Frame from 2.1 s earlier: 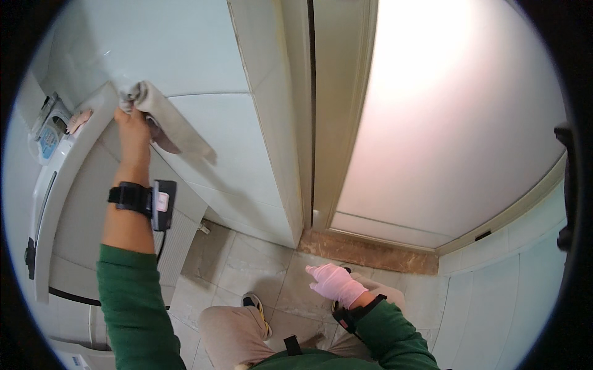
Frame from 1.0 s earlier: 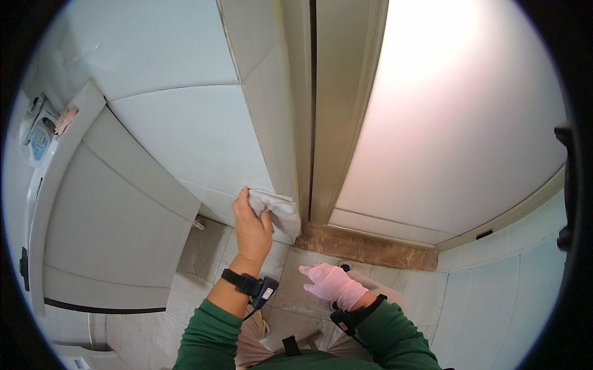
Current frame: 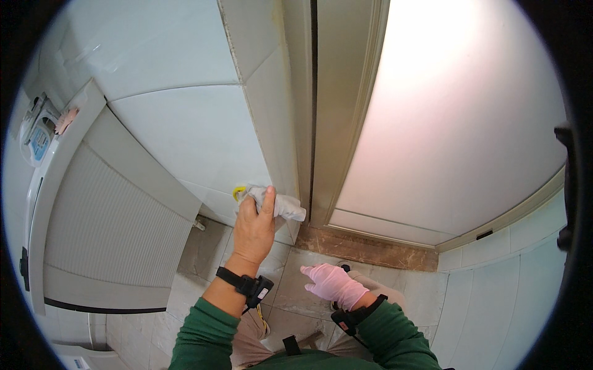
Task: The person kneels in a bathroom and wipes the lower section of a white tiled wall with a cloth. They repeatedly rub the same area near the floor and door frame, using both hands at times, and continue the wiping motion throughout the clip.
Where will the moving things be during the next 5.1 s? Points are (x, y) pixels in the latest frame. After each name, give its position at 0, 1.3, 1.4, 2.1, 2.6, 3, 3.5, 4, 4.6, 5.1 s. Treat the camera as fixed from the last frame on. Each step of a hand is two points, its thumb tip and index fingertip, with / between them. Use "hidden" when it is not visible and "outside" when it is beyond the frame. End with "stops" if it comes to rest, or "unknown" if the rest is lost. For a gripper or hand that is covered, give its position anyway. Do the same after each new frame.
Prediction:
gray cleaning cloth: (278, 204) (205, 142) (207, 146) (246, 152) (271, 228) (291, 268) (297, 276) (319, 244) (301, 192) (292, 155)
left hand: (269, 215)/(271, 188) (185, 148)/(169, 124) (193, 155)/(177, 131) (230, 163)/(218, 131) (262, 232)/(253, 220) (270, 257)/(279, 251) (280, 287)/(272, 259) (228, 310)/(221, 291) (197, 326)/(194, 314) (199, 325)/(197, 315)
right hand: (307, 287)/(305, 269) (306, 290)/(302, 271) (306, 291)/(302, 270) (307, 289)/(303, 271) (305, 281)/(303, 263) (319, 250)/(321, 232) (336, 303)/(311, 238) (321, 246)/(318, 232) (289, 199)/(300, 184) (277, 180)/(293, 147)

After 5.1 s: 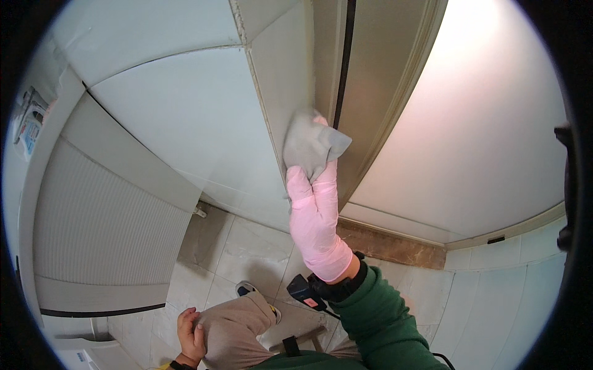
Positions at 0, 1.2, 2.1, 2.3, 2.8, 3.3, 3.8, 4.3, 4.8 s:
gray cleaning cloth: (312, 146) (299, 219) (285, 29) (296, 175) (244, 50) (279, 175) (289, 191) (265, 75) (301, 193)
left hand: (201, 327)/(198, 316) (200, 328)/(198, 316) (193, 332)/(190, 324) stops
right hand: (292, 177)/(314, 136) (299, 208)/(299, 205) (258, 99)/(215, 56) (275, 201)/(259, 185) (234, 105)/(198, 73) (262, 198)/(251, 185) (273, 210)/(259, 195) (259, 117)/(219, 87) (286, 213)/(275, 197)

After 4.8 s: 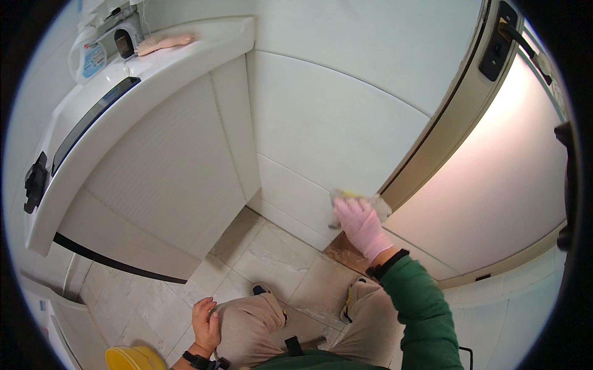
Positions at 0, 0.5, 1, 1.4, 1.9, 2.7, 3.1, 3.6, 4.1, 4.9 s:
gray cleaning cloth: (359, 204) (335, 128) (320, 201) (291, 151) (278, 180) (282, 200) (320, 236) (323, 153) (341, 204) (345, 185)
left hand: (216, 315)/(215, 305) (212, 316)/(211, 307) (204, 323)/(203, 313) (202, 323)/(201, 316) (196, 327)/(196, 321) (196, 329)/(195, 324) (196, 331)/(195, 325) (196, 331)/(195, 324) (194, 327)/(192, 321) (190, 324)/(189, 321)
right hand: (344, 217)/(338, 203) (317, 154)/(304, 135) (314, 216)/(303, 202) (278, 170)/(268, 156) (273, 192)/(261, 183) (281, 212)/(272, 203) (317, 249)/(320, 248) (306, 179)/(296, 163) (327, 221)/(320, 212) (336, 203)/(327, 198)

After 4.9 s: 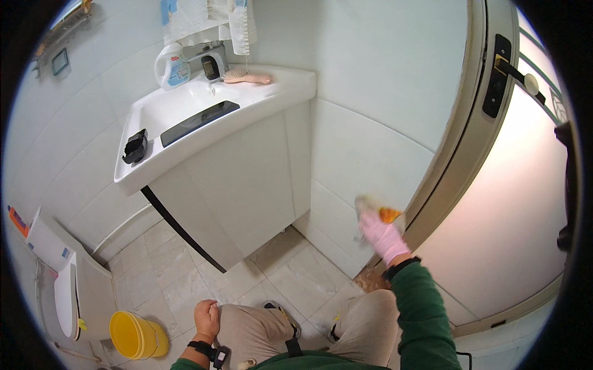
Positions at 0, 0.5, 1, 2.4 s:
gray cleaning cloth: (378, 215) (317, 294) (280, 281) (176, 175)
left hand: (215, 306)/(215, 304) (217, 306)/(215, 304) (255, 283)/(278, 279) (174, 197)/(179, 180)
right hand: (369, 229)/(362, 223) (319, 298)/(314, 292) (288, 289)/(281, 267) (337, 287)/(337, 275)

